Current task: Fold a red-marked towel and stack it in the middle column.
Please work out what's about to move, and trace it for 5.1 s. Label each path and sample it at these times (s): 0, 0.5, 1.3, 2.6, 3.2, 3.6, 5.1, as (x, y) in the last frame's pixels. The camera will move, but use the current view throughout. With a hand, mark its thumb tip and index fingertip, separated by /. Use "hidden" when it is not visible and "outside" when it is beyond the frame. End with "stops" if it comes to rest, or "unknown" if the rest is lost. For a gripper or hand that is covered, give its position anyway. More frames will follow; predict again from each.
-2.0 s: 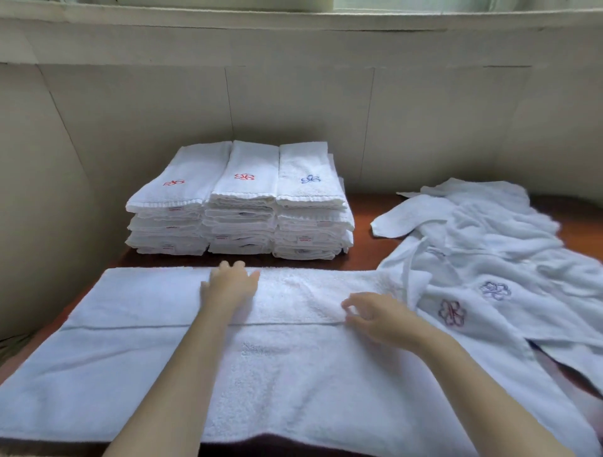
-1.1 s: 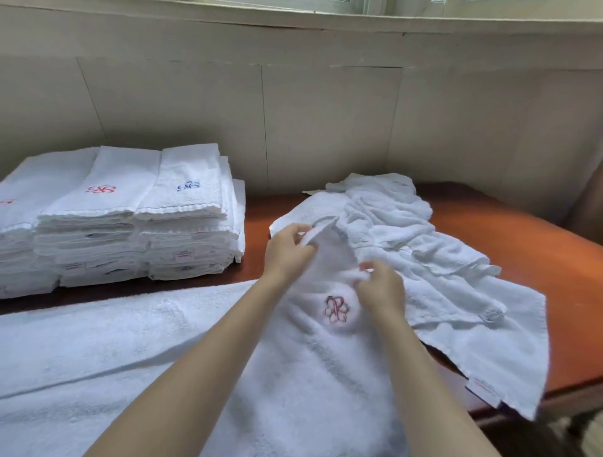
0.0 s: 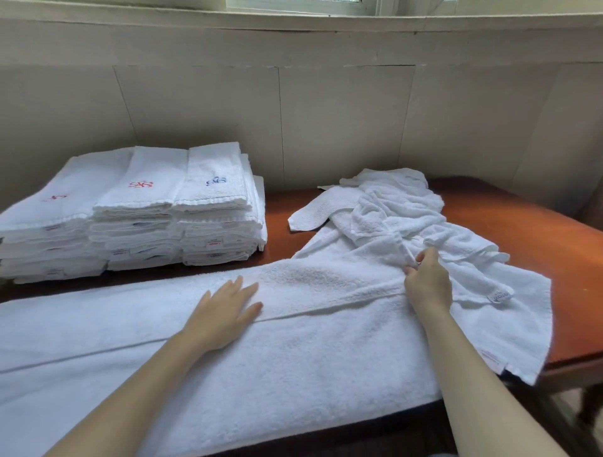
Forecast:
white towel with red flower emblem: (226, 349) (221, 350) (207, 364) (220, 319) (217, 304) stops
left hand: (259, 302)/(256, 280) (223, 309)/(222, 285) (134, 414)/(161, 386) (24, 330)/(50, 322) outside outside (264, 277)/(261, 270)
right hand: (412, 267)/(420, 263) (403, 263)/(405, 253) outside/(150, 376) (252, 293)/(241, 289) (245, 267)/(260, 277) (242, 266)/(259, 277) (409, 255)/(413, 260)

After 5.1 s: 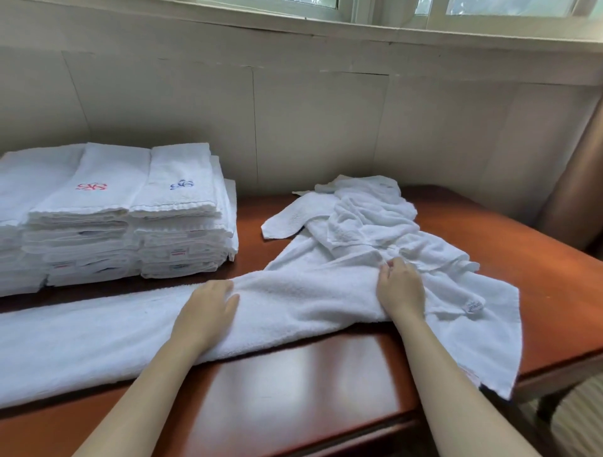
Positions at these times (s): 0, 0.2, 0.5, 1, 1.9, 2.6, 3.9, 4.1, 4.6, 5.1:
white towel with red flower emblem: (179, 325) (180, 325) (190, 329) (175, 332) (203, 327) (186, 328) (169, 334) (204, 330) (269, 302) (293, 312)
left hand: (234, 291)/(231, 282) (242, 293)/(238, 274) (249, 305)/(249, 280) (250, 318)/(252, 288) (96, 317)/(98, 300) outside (60, 275)/(38, 253) (126, 307)/(141, 296) (120, 303)/(120, 305) (202, 290)/(211, 308)
right hand: (386, 265)/(389, 270) (382, 263)/(387, 267) (400, 261)/(405, 266) (347, 274)/(346, 264) (190, 309)/(195, 297) (187, 292)/(188, 296) (159, 262)/(133, 294) (152, 285)/(124, 309) (299, 263)/(301, 257) (314, 288)/(330, 291)

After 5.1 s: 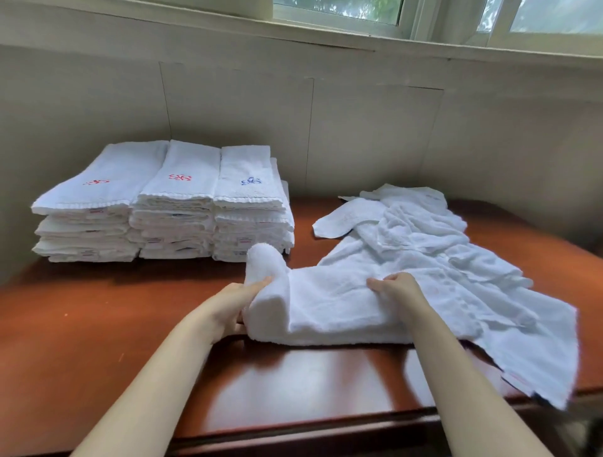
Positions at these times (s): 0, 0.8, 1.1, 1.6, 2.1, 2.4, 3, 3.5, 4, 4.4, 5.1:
white towel with red flower emblem: (349, 303) (280, 308) (289, 315) (295, 312) (293, 313) (298, 312) (303, 312) (295, 312) (302, 312) (322, 311) (272, 331)
left hand: (274, 273)/(276, 291) (204, 279)/(173, 277) (212, 298)/(192, 282) (217, 295)/(197, 290) (223, 292)/(191, 281) (226, 292)/(197, 280) (236, 290)/(214, 298) (232, 310)/(217, 309) (226, 285)/(226, 289) (228, 231)/(238, 238) (227, 316)/(216, 327)
right hand: (367, 285)/(385, 289) (352, 272)/(345, 263) (385, 314)/(382, 311) (387, 296)/(395, 312) (375, 300)/(393, 300) (393, 293)/(402, 290) (403, 293)/(406, 292) (375, 277)/(372, 261) (297, 296)/(300, 293) (273, 288)/(272, 264) (333, 290)/(341, 290)

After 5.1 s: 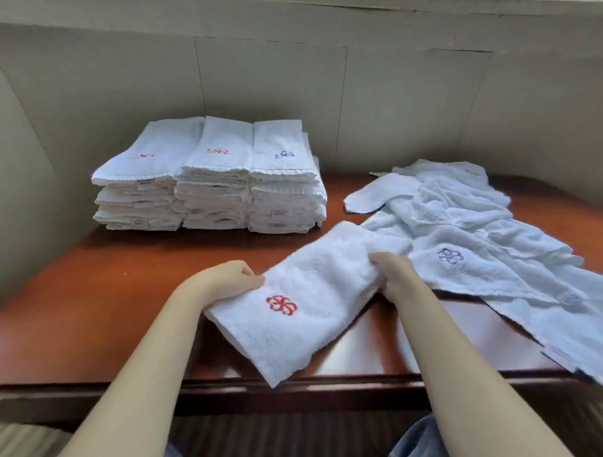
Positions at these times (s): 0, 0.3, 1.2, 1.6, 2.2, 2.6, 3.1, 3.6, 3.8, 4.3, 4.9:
white towel with red flower emblem: (306, 297) (314, 298) (305, 293) (305, 295) (300, 282) (297, 283) (292, 289) (308, 316) (311, 326) (307, 331) (267, 295)
left hand: (266, 280)/(255, 290) (278, 301)/(273, 296) (267, 284)/(253, 280) (253, 290)/(248, 299) (231, 265)/(221, 277) (218, 278)/(213, 280) (208, 290)/(221, 280) (295, 283)/(284, 272) (293, 305)/(285, 296) (313, 275)/(311, 272) (230, 203)/(235, 202)
right hand: (366, 261)/(373, 262) (377, 255)/(389, 252) (345, 255)/(355, 244) (363, 245)/(387, 238) (378, 243)/(389, 253) (376, 243)/(394, 227) (344, 256)/(355, 235) (391, 254)/(407, 243) (396, 242)/(409, 224) (359, 255)/(359, 258) (291, 204)/(287, 200)

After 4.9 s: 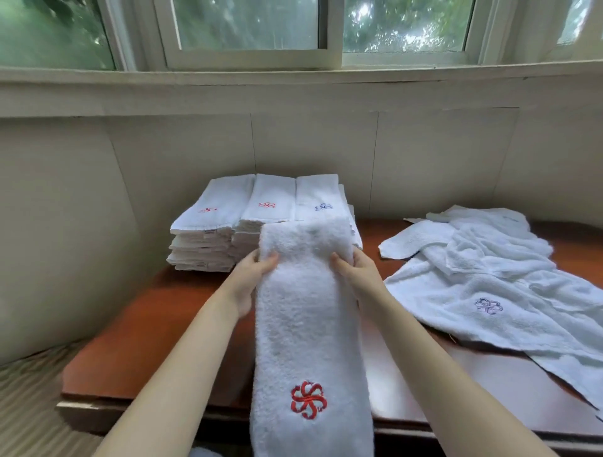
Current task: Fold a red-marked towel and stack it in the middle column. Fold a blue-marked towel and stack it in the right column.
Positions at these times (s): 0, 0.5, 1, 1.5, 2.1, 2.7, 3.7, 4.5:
white towel with red flower emblem: (309, 335) (220, 186) (209, 183) (225, 205) (219, 206) (216, 205) (216, 200) (216, 200)
white towel with blue-purple flower emblem: (424, 281) (424, 281) (424, 281) (424, 281) (424, 281) (424, 281) (424, 281) (447, 288)
left hand: (279, 253)/(282, 251) (179, 132)/(180, 135) (186, 116)/(191, 123) (212, 175)/(207, 164) (201, 198)/(197, 202) (191, 197)/(185, 204) (223, 245)/(226, 221) (430, 308)/(438, 302)
right hand: (330, 254)/(327, 251) (248, 137)/(238, 138) (236, 124)/(237, 134) (254, 177)/(253, 162) (242, 189)/(247, 187) (234, 195)/(242, 195) (304, 255)/(306, 254) (498, 313)/(514, 306)

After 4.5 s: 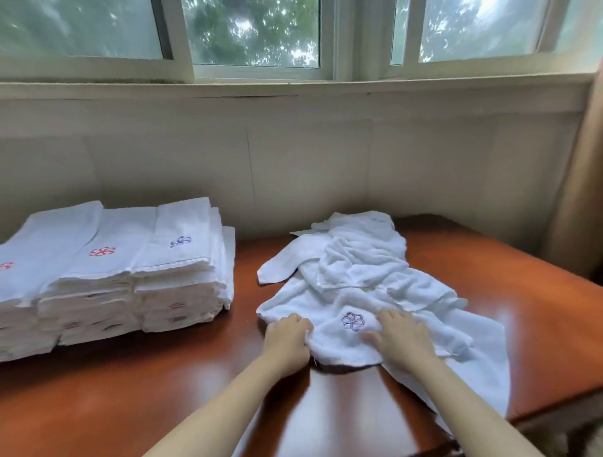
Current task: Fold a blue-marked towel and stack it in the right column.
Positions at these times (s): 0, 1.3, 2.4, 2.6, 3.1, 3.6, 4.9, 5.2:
white towel with blue-purple flower emblem: (311, 316) (255, 306) (79, 451) outside outside outside outside outside
left hand: (301, 338)/(311, 327) (165, 313)/(168, 308) (121, 407)/(122, 391) (104, 445)/outside (99, 408)/(67, 412) (94, 322)/(102, 330) outside (64, 453)/(80, 442)
right hand: (363, 326)/(377, 314) (302, 335)/(297, 325) outside (180, 395)/(176, 407) (256, 386)/(275, 357) (146, 380)/(138, 368) (298, 381)/(278, 401) (335, 364)/(320, 360)

